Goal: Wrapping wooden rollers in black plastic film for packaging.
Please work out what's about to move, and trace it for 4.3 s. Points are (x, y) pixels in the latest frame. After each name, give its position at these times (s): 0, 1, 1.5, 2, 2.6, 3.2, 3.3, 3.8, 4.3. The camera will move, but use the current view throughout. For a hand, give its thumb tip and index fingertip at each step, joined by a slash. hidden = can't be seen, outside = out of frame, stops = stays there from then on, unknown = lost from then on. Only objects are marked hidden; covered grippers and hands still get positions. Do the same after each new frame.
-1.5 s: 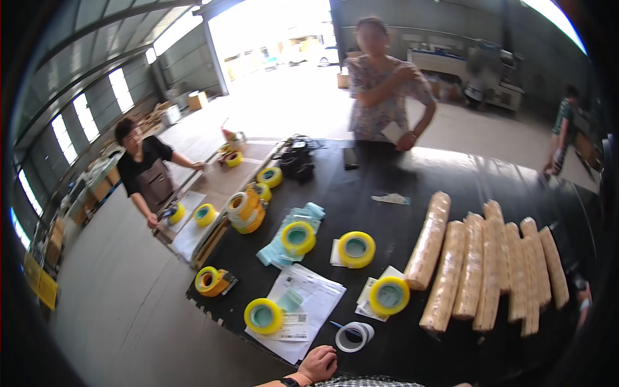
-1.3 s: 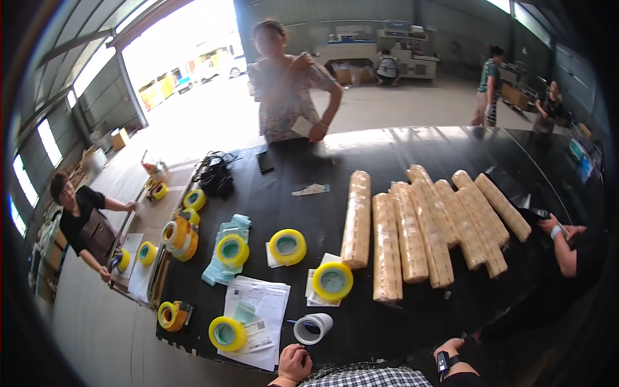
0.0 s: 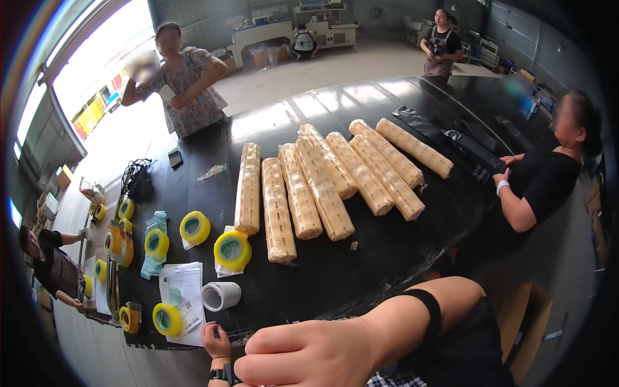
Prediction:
left hand: (220, 328)/(219, 328) (244, 215)/(226, 203) (259, 215)/(245, 203) (273, 219)/(258, 207) (238, 243)/(235, 230) (268, 292)/(256, 273) stops

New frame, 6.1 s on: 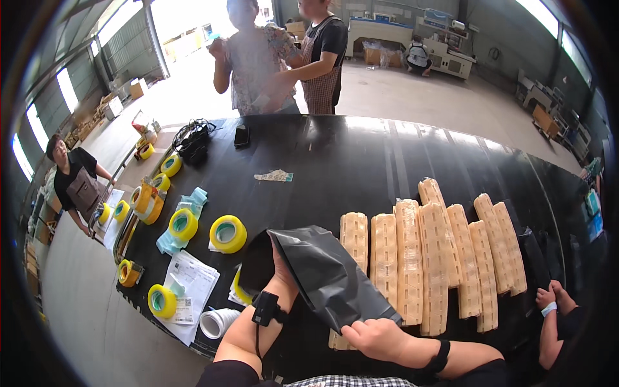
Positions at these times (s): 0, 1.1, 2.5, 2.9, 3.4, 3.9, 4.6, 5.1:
plastic-wrapped beige roller: (353, 253) (350, 281) outside outside (315, 368) outside hidden hidden
black plastic bag: (329, 274) (307, 272) (317, 289) (306, 276) (307, 277) (323, 325) (325, 279) (326, 286)
left hand: (270, 228)/(319, 228) (307, 338)/(305, 320) (311, 345)/(312, 344) (302, 332)/(295, 326) (304, 332)/(301, 333) outside (301, 352)/(298, 358) (300, 355)/(299, 356)
right hand: (357, 334)/(357, 334) (337, 307)/(369, 279) outside outside/(363, 373) (336, 333)/(344, 322) outside (332, 356)/(335, 356) (341, 365)/(348, 367)

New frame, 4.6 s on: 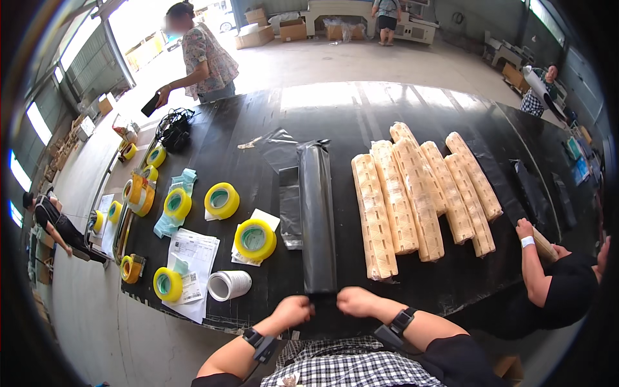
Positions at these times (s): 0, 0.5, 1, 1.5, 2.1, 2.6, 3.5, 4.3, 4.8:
black plastic bag: (317, 221) (319, 226) (317, 222) (320, 223) (318, 216) (323, 256) (321, 246) (315, 240) (325, 249)
left hand: (309, 302)/(308, 309) (309, 306)/(308, 307) (310, 311)/(311, 305) (296, 306)/(300, 292) (304, 295)/(306, 293) (308, 300)/(307, 304) (325, 291)/(305, 268) (318, 287)/(303, 265) (299, 280)/(280, 256)
right hand: (340, 299)/(343, 299) (351, 307)/(359, 309) (310, 309)/(309, 303) (416, 334)/(416, 322) (340, 292)/(344, 289) (349, 300)/(356, 310) (323, 295)/(346, 271) (320, 287)/(343, 267) (318, 301)/(343, 274)

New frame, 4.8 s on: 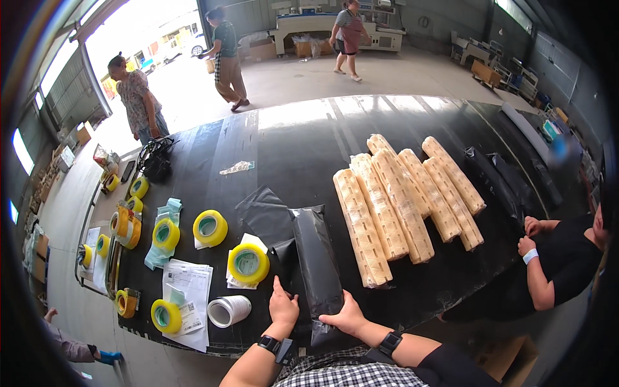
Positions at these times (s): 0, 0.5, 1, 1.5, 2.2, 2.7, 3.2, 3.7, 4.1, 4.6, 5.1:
plastic-wrapped beige roller: (362, 227) (356, 222) (370, 277) (369, 331) (357, 353) (371, 359) (324, 327) (326, 333) (337, 377) hidden hidden
black plastic bag: (317, 266) (307, 182) stops
black plastic bag: (278, 247) (278, 247) (285, 259) (287, 260) (304, 273) (305, 277) (294, 253) (291, 262) (310, 315) (301, 321) (297, 311)
left hand: (296, 299)/(274, 279) (324, 329)/(311, 302) (317, 325)/(313, 304) (307, 322)/(308, 317) (306, 313)/(304, 309) (321, 323)/(320, 320) (301, 298)/(298, 301) (305, 312)/(302, 315) (322, 378)/(319, 375) (319, 373)/(317, 372) (302, 367)/(300, 368)
right hand: (318, 316)/(339, 288) (347, 258)/(361, 226) (377, 326)/(401, 287) (386, 379)/(395, 349) outside/(389, 357) outside/(391, 354) (337, 343)/(346, 319) (333, 299)/(339, 301) (349, 373)/(346, 368) (340, 368)/(337, 365) (348, 356)/(352, 356)

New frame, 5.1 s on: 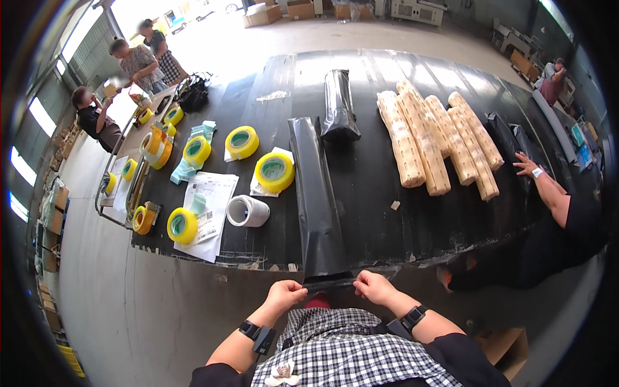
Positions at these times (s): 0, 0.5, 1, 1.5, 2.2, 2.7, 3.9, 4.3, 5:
black plastic bag: (316, 203) (318, 200) (318, 206) (315, 199) (317, 218) (318, 221) (332, 207) (333, 214) (371, 121)
left hand: (307, 291)/(304, 292) (307, 292)/(307, 288) (302, 297)/(302, 290) (300, 264)/(303, 260) (309, 278)/(308, 278) (304, 275)/(303, 282) (324, 244)/(308, 230) (319, 263)/(320, 245) (334, 239)/(339, 230)
right hand: (354, 285)/(358, 287) (313, 292)/(310, 283) (404, 320)/(405, 315) (350, 259)/(344, 258) (342, 265)/(347, 268) (339, 256)/(344, 265) (336, 244)/(350, 223) (328, 271)/(349, 243) (413, 201)/(419, 192)

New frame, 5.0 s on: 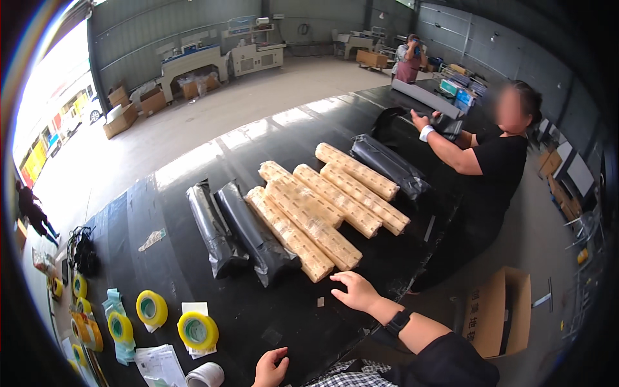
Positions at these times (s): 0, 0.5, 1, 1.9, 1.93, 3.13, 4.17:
plastic-wrapped beige roller: (288, 235) (288, 235) (288, 235) (288, 235) (288, 235) (287, 234) (266, 192)
bunch of black plastic bags: hidden (406, 150) (406, 150) (406, 150) (406, 150) (400, 197) (309, 235)
left hand: (287, 358)/(285, 348) (317, 319)/(308, 304) unknown
right hand: (333, 290)/(332, 277) (392, 249)/(390, 246) (418, 203)/(417, 202) (421, 188)/(419, 188) (422, 188)/(420, 188) (414, 213)/(420, 191) (362, 248)/(353, 242)

